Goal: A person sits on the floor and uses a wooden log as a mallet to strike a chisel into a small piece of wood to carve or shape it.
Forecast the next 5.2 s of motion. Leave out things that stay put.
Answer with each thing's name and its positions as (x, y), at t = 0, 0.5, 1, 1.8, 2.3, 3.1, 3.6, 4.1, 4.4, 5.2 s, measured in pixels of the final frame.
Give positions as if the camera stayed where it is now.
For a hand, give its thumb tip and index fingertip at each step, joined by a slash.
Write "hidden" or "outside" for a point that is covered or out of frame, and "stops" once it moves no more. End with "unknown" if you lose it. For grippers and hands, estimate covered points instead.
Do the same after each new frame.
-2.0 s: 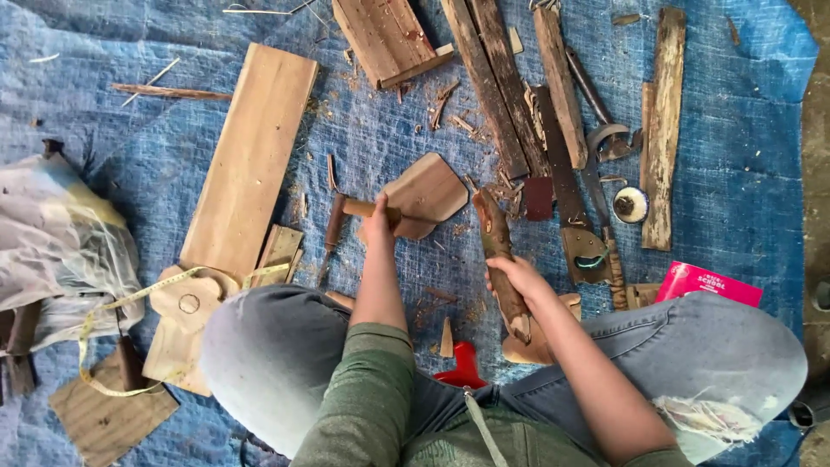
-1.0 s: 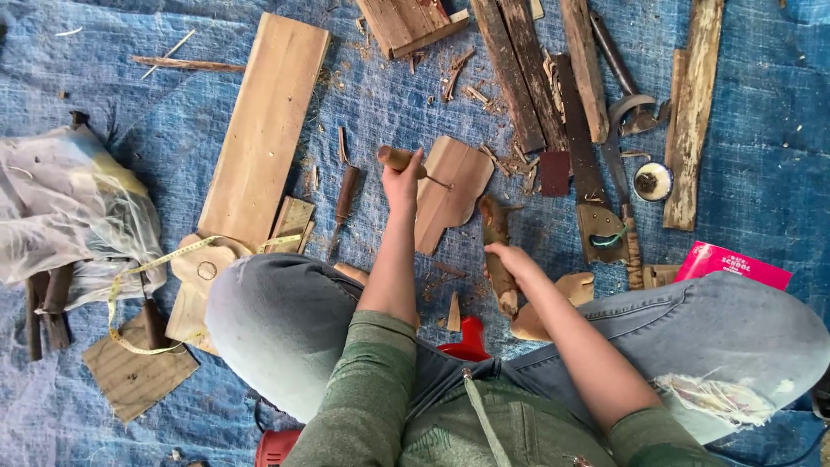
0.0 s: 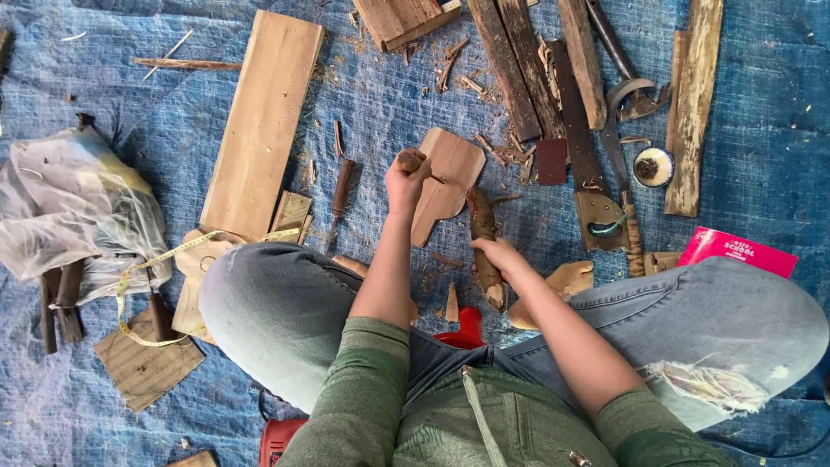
wooden log mallet: (485, 246) (486, 248) (484, 242) (470, 194) (477, 126) (457, 142) (554, 146) outside (660, 177) (628, 179)
chisel with light wooden handle: (415, 165) (421, 165) (426, 166) (427, 164) (429, 163) (431, 163) (441, 161) (430, 160) (426, 164) (417, 163)
left hand: (428, 160)/(423, 157) (436, 164)/(430, 162) (440, 165)/(432, 169) (436, 169)/(435, 170) (446, 165)/(437, 167) (446, 167)/(438, 167) (456, 166)/(446, 165) (450, 154)/(432, 155) (441, 161)/(423, 172) (432, 167)/(421, 156)
right hand: (469, 244)/(479, 247) (469, 245)/(483, 247) (470, 237)/(472, 249) (479, 250)/(492, 235) (499, 237)/(526, 198) (490, 217)/(518, 197) (552, 208)/(550, 213) outside (638, 226)/(626, 225) (620, 220)/(598, 224)

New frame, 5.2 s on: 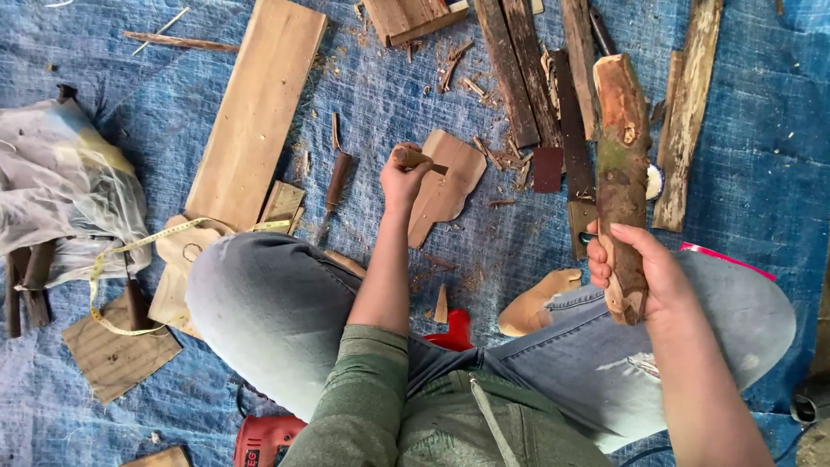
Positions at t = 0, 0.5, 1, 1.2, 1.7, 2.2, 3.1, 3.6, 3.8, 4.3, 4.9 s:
wooden log mallet: (622, 188) (619, 188) (615, 191) (613, 192) (552, 188) (455, 182) (454, 170) (454, 142) (457, 176) (458, 167) (521, 126)
left hand: (429, 165)/(419, 153) (428, 172)/(424, 160) (421, 175)/(423, 164) (417, 178)/(424, 165) (438, 171)/(434, 160) (439, 170)/(432, 161) (439, 167)/(438, 167) (447, 177)/(434, 165) (443, 169)/(435, 162) (445, 170)/(432, 157) (425, 172)/(425, 161)
right hand: (613, 228)/(592, 231) (610, 229)/(590, 231) (607, 228)/(588, 230) (605, 229)/(587, 231) (550, 249)/(557, 244) (507, 228)/(519, 199) (505, 217)/(514, 188) (500, 204)/(516, 172) (509, 226)/(521, 193) (500, 221)/(514, 194) (530, 207)/(539, 200)

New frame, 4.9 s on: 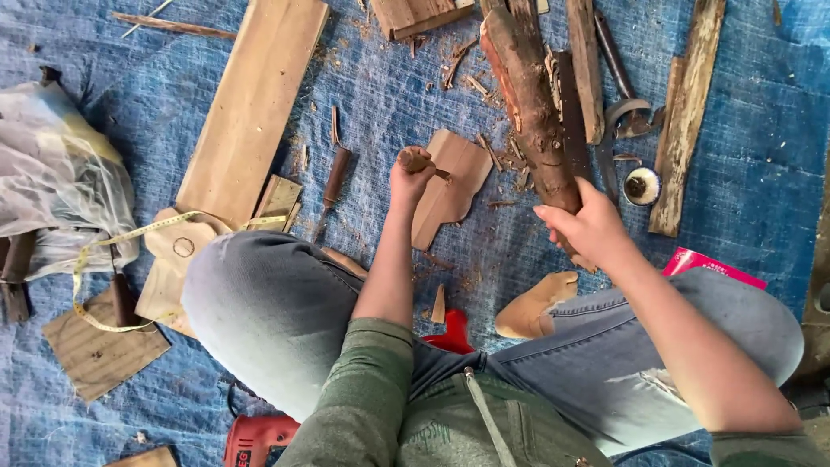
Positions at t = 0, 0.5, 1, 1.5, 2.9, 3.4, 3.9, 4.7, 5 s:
wooden log mallet: (534, 127) (531, 121) (523, 134) (515, 139) (499, 154) (482, 182) (517, 142) (510, 149) (502, 138)
chisel with light wooden handle: (420, 163) (422, 164) (427, 161) (435, 164) (444, 161) (440, 166) (437, 156) stops
left hand: (429, 170)/(429, 159) (431, 172)/(430, 159) (440, 172)/(441, 158) (445, 177)/(448, 162) (453, 179)/(455, 162) (456, 179)/(445, 163) (450, 168)/(445, 151) (444, 170)/(445, 154) (449, 169)/(452, 159)
right hand: (540, 210)/(549, 202) (536, 210)/(545, 205) (530, 213)/(540, 207) (525, 216)/(533, 206) (515, 227)/(526, 214) (509, 243)/(531, 211) (532, 222)/(540, 204) (525, 225)/(533, 209) (519, 224)/(537, 188)

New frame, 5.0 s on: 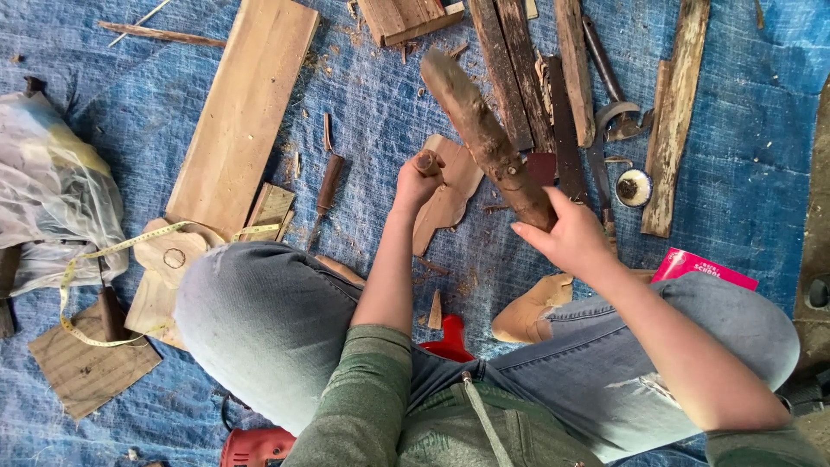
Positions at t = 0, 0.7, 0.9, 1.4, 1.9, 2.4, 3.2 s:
wooden log mallet: (493, 145) (467, 167) (476, 136) (474, 128) (531, 114) (551, 131) (538, 130)
left hand: (441, 176)/(444, 166) (448, 172)/(447, 163) (448, 174)/(451, 165) (452, 172)/(452, 161) (439, 161)/(425, 156) (426, 158)/(419, 155) (438, 167)/(428, 163)
right hand: (512, 231)/(529, 194) (505, 221)/(520, 196) (507, 211)/(529, 176) (502, 212)/(523, 176) (536, 195)/(547, 182) (542, 196)/(549, 193) (535, 202)/(542, 199)

